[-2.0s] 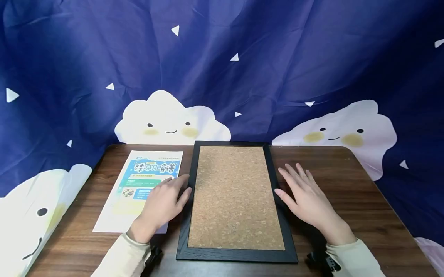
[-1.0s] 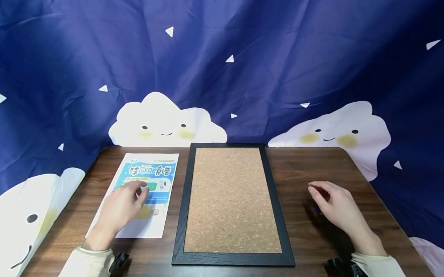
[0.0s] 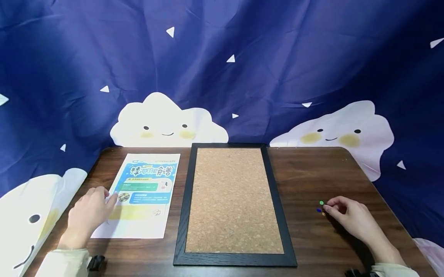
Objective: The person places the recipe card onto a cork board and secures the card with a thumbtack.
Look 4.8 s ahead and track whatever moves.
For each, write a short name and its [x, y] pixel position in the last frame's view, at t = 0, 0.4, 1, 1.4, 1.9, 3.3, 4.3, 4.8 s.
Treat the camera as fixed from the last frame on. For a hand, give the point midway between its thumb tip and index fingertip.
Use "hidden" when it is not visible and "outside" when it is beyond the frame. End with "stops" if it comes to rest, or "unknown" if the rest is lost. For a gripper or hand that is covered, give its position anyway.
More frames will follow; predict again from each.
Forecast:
printed recipe card: [141, 194] [140, 194] [140, 195] [141, 197] [139, 195] [171, 189] [216, 192] [226, 194]
purple thumbtack: hidden hidden hidden [328, 209] [328, 209] [315, 200] [285, 192] [268, 182]
left hand: [117, 196] [118, 201] [112, 201] [111, 199] [109, 200] [141, 197] [188, 197] [198, 197]
right hand: [331, 206] [329, 209] [332, 209] [333, 208] [334, 208] [320, 199] [291, 191] [274, 181]

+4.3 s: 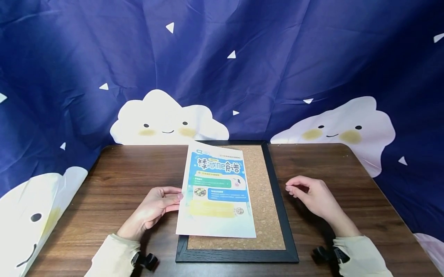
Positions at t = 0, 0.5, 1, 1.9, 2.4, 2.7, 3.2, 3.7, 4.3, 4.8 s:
printed recipe card: [217, 190] [227, 191] [229, 191] stops
purple thumbtack: [287, 189] [270, 179] [258, 168] [237, 156] [232, 155] [231, 153] stops
left hand: [189, 195] [199, 194] [204, 196] stops
right hand: [292, 188] [275, 178] [262, 168] [241, 154] [237, 152] [236, 152] [235, 152] [236, 154] [242, 154] [264, 167]

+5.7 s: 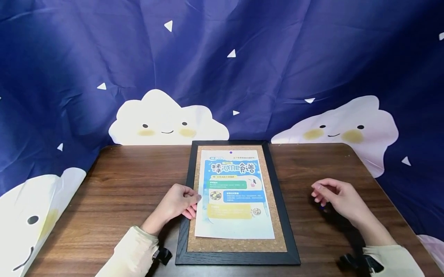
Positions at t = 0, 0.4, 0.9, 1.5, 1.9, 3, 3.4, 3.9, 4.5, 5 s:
green thumbtack: [324, 200] [324, 200] [324, 200] [321, 198] [301, 191] [235, 186] [226, 185] [212, 185] [204, 186] [202, 185]
right hand: [318, 187] [331, 197] [329, 199] [326, 196] [307, 188] [240, 184] [232, 183] [218, 184] [209, 184] [207, 184]

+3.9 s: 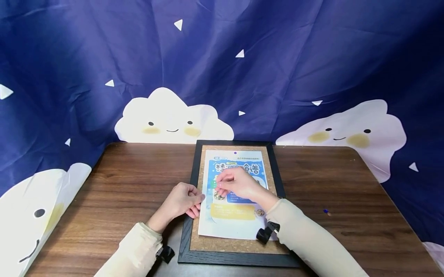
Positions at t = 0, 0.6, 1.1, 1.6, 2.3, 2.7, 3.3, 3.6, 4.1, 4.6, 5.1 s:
green thumbtack: [216, 185] [207, 185] stops
right hand: [222, 184] [213, 183] [211, 184] [211, 184] [217, 182] [233, 187] [265, 192] [288, 194] [323, 201] [332, 207] [331, 208]

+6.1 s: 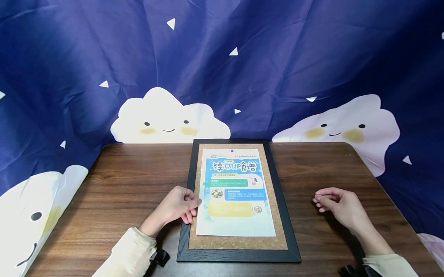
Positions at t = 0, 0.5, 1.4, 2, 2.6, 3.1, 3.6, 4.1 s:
blue thumbtack: [314, 199] [303, 197] [278, 192] [266, 190] [261, 187] stops
right hand: [320, 196] [310, 193] [285, 188] [272, 188] [266, 186] stops

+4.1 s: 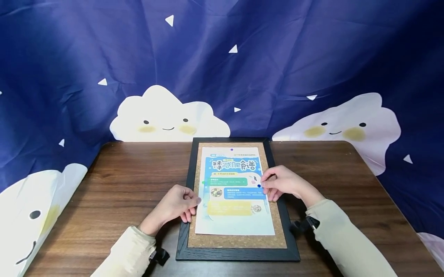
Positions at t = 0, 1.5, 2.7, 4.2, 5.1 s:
orange thumbtack: hidden hidden [326, 210] [290, 208] [256, 215]
right hand: [265, 184] [323, 199] [331, 210] [296, 205] [260, 214]

